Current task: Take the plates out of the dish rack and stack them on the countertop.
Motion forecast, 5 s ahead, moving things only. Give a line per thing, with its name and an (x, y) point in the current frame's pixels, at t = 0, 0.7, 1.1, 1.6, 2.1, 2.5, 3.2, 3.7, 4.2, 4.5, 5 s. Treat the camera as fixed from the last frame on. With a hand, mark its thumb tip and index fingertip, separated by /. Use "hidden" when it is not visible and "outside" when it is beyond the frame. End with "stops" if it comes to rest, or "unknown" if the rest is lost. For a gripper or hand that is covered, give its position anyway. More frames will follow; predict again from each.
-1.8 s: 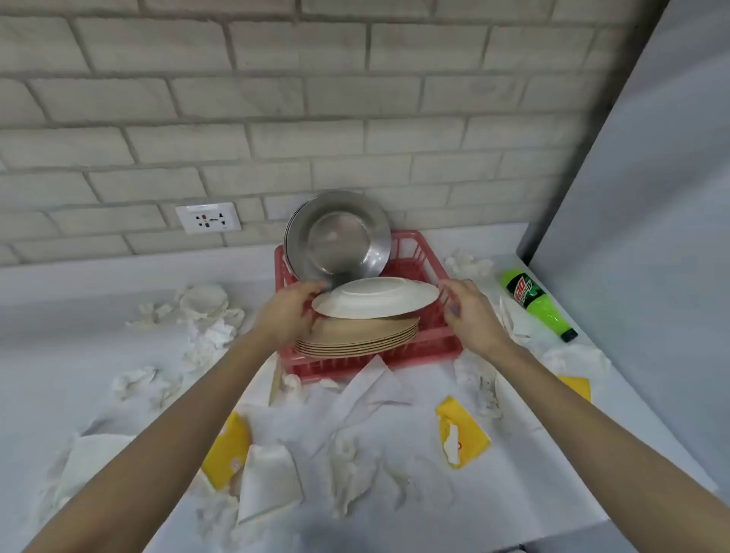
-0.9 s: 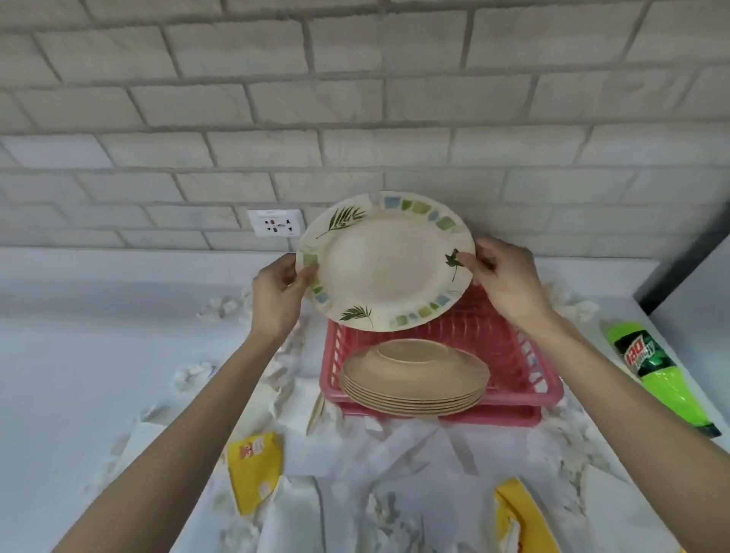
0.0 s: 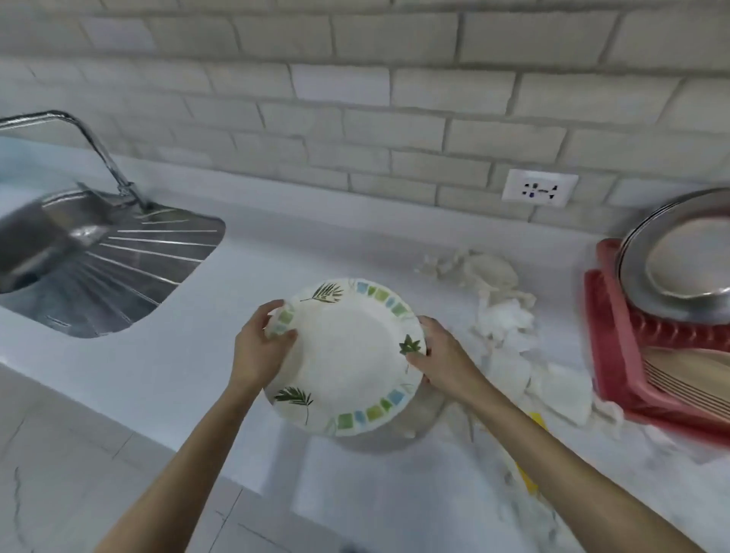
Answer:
white plate with leaf pattern: (346, 356) (291, 362) (293, 366) (291, 352) stops
stack of tan plates: (693, 382) (693, 382) (693, 382) (693, 382) (693, 382) (727, 400) outside outside (598, 336) (477, 339) (312, 362)
left hand: (292, 330)/(286, 303) (252, 339)/(251, 314) (251, 345)/(249, 319) (297, 333)/(305, 329) (514, 370)/(532, 375) (701, 438)/outside outside outside (575, 295)/(568, 262) (418, 296)/(430, 272) (258, 326)/(271, 309)
right hand: (406, 353)/(406, 319) (328, 368)/(344, 335) (333, 373)/(342, 344) (371, 347)/(370, 343) (593, 392)/(583, 387) outside outside outside (729, 350)/outside (560, 340)/(568, 309) (358, 355)/(367, 331)

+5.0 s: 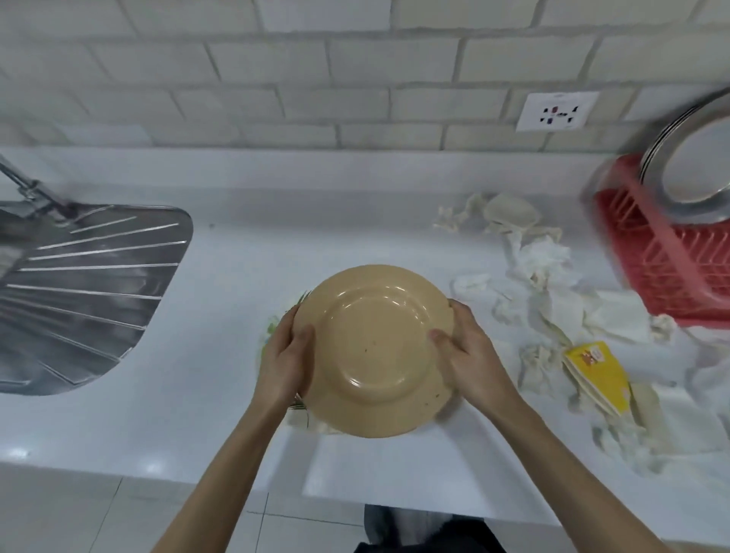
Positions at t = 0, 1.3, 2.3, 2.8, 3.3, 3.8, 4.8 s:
stack of tan plates: (374, 350) (332, 350) stops
stack of steel plates: (696, 162) (696, 162) (696, 162) (692, 164) (690, 166) (709, 145) (421, 305)
left hand: (307, 326)/(311, 304) (327, 303)/(329, 276) (713, 215)/outside (701, 115)/(691, 98) (714, 120)/(714, 118) outside (397, 290)/(383, 283)
right hand: (436, 330)/(436, 302) (418, 322)/(423, 313) outside outside outside outside (527, 290)/(520, 264)

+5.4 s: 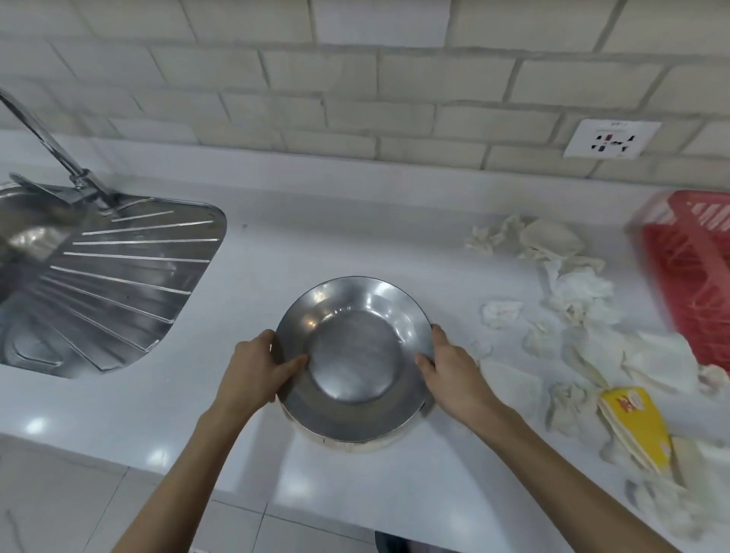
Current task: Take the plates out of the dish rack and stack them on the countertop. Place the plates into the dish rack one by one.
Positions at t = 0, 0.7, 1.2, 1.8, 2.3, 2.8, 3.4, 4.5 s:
stack of steel plates: (354, 358) (350, 363) (343, 347) stops
steel plate: hidden hidden (366, 350) (626, 323) outside outside outside outside
left hand: (306, 357)/(278, 360) (297, 354)/(254, 376) (302, 333)/(265, 362) (558, 318)/(544, 281) outside outside outside (604, 379)/(638, 386)
right hand: (420, 351)/(429, 330) (414, 359)/(434, 324) (441, 347)/(439, 342) outside outside outside outside (692, 361)/(704, 384)

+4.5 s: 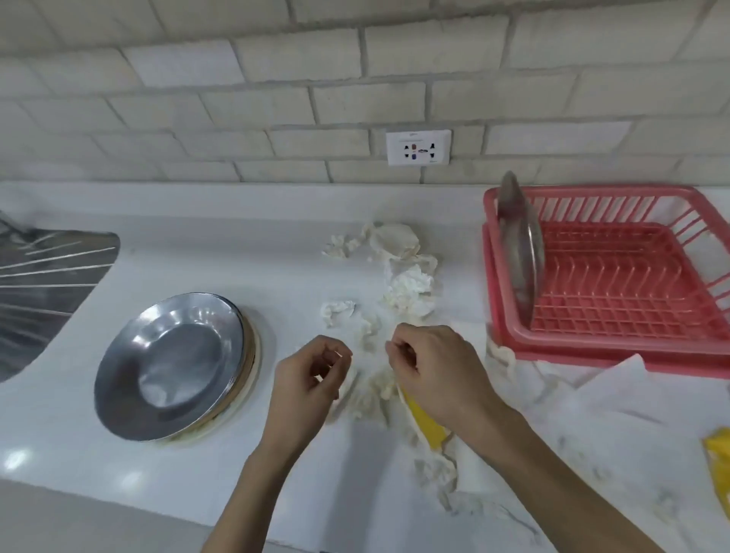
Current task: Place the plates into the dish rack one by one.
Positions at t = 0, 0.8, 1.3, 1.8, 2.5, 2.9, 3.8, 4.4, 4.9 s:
steel plate: (171, 365) (140, 365) (131, 366) (160, 347) (431, 348) (701, 359) (594, 255) (549, 274) (546, 254)
left hand: (341, 362)/(351, 366) (124, 377)/(93, 372) (104, 371)/(59, 401) (117, 360)/(121, 367) (370, 367)/(363, 397) (487, 350)/(499, 336) (542, 338)/(541, 333) (539, 332)/(529, 320) (540, 332)/(523, 323)
right hand: (392, 340)/(404, 360) (213, 359)/(236, 376) (221, 362)/(241, 375) (243, 334)/(256, 339) (505, 316)/(484, 273) outside (648, 196)/(638, 157) (571, 221)/(570, 200) (555, 232)/(572, 205)

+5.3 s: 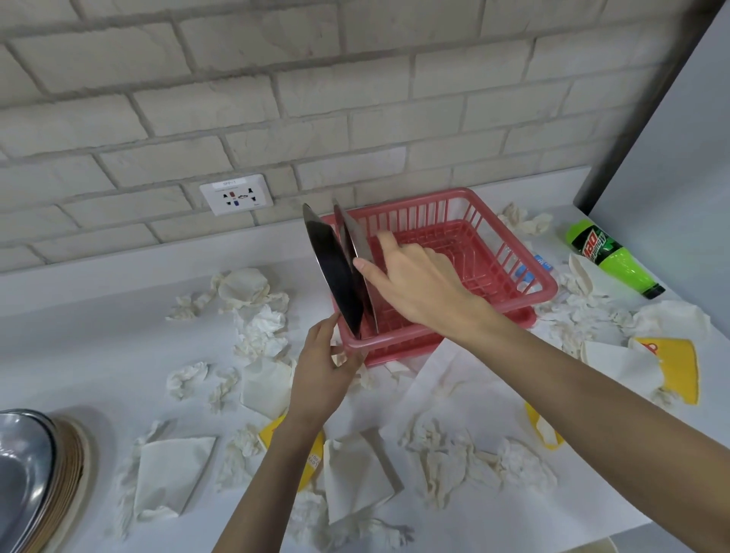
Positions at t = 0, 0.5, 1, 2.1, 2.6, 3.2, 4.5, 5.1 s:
steel plate: (21, 479) (21, 479) (21, 479) (20, 498) (5, 473) (240, 413) (411, 244) (385, 263)
left hand: (366, 343)/(347, 305) (331, 358)/(334, 335) (106, 464)/(116, 452) outside outside (126, 455)/(128, 432) (352, 347)/(342, 315) (348, 343)/(339, 313)
right hand: (357, 253)/(380, 232) (356, 291)/(375, 308) (159, 424)/(187, 431) (11, 520)/(26, 532) (39, 470)/(61, 470) (261, 409)/(248, 411) (435, 202)/(438, 210) (391, 228)/(387, 243)

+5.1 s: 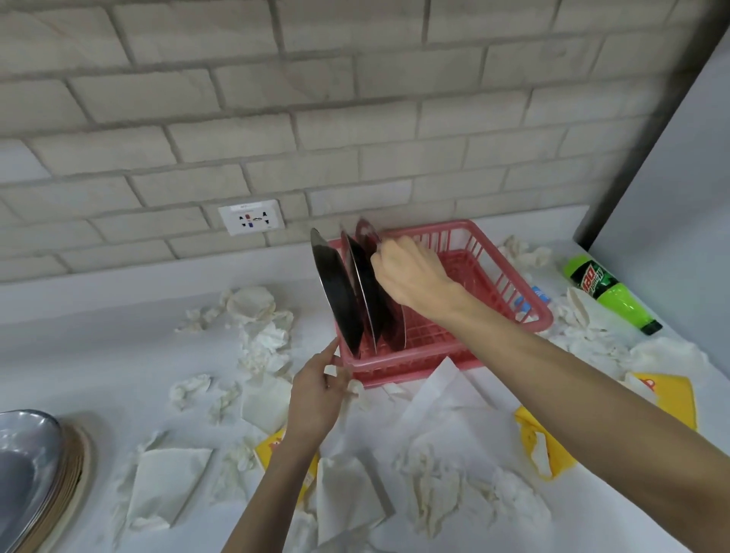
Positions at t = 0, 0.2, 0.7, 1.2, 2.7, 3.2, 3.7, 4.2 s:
steel plate: (23, 479) (23, 479) (23, 479) (23, 479) (52, 498) (38, 489) (79, 422) (199, 386)
left hand: (347, 363)/(340, 333) (347, 364)/(340, 335) (348, 364)/(336, 335) (313, 360)/(319, 338) outside outside outside (71, 388)/(71, 359)
right hand: (392, 255)/(388, 269) (387, 253)/(386, 265) (368, 256)/(382, 250) (380, 264)/(398, 251) (35, 458)/(62, 465) (44, 462)/(64, 466) (75, 406)/(102, 415) (192, 400)/(201, 374)

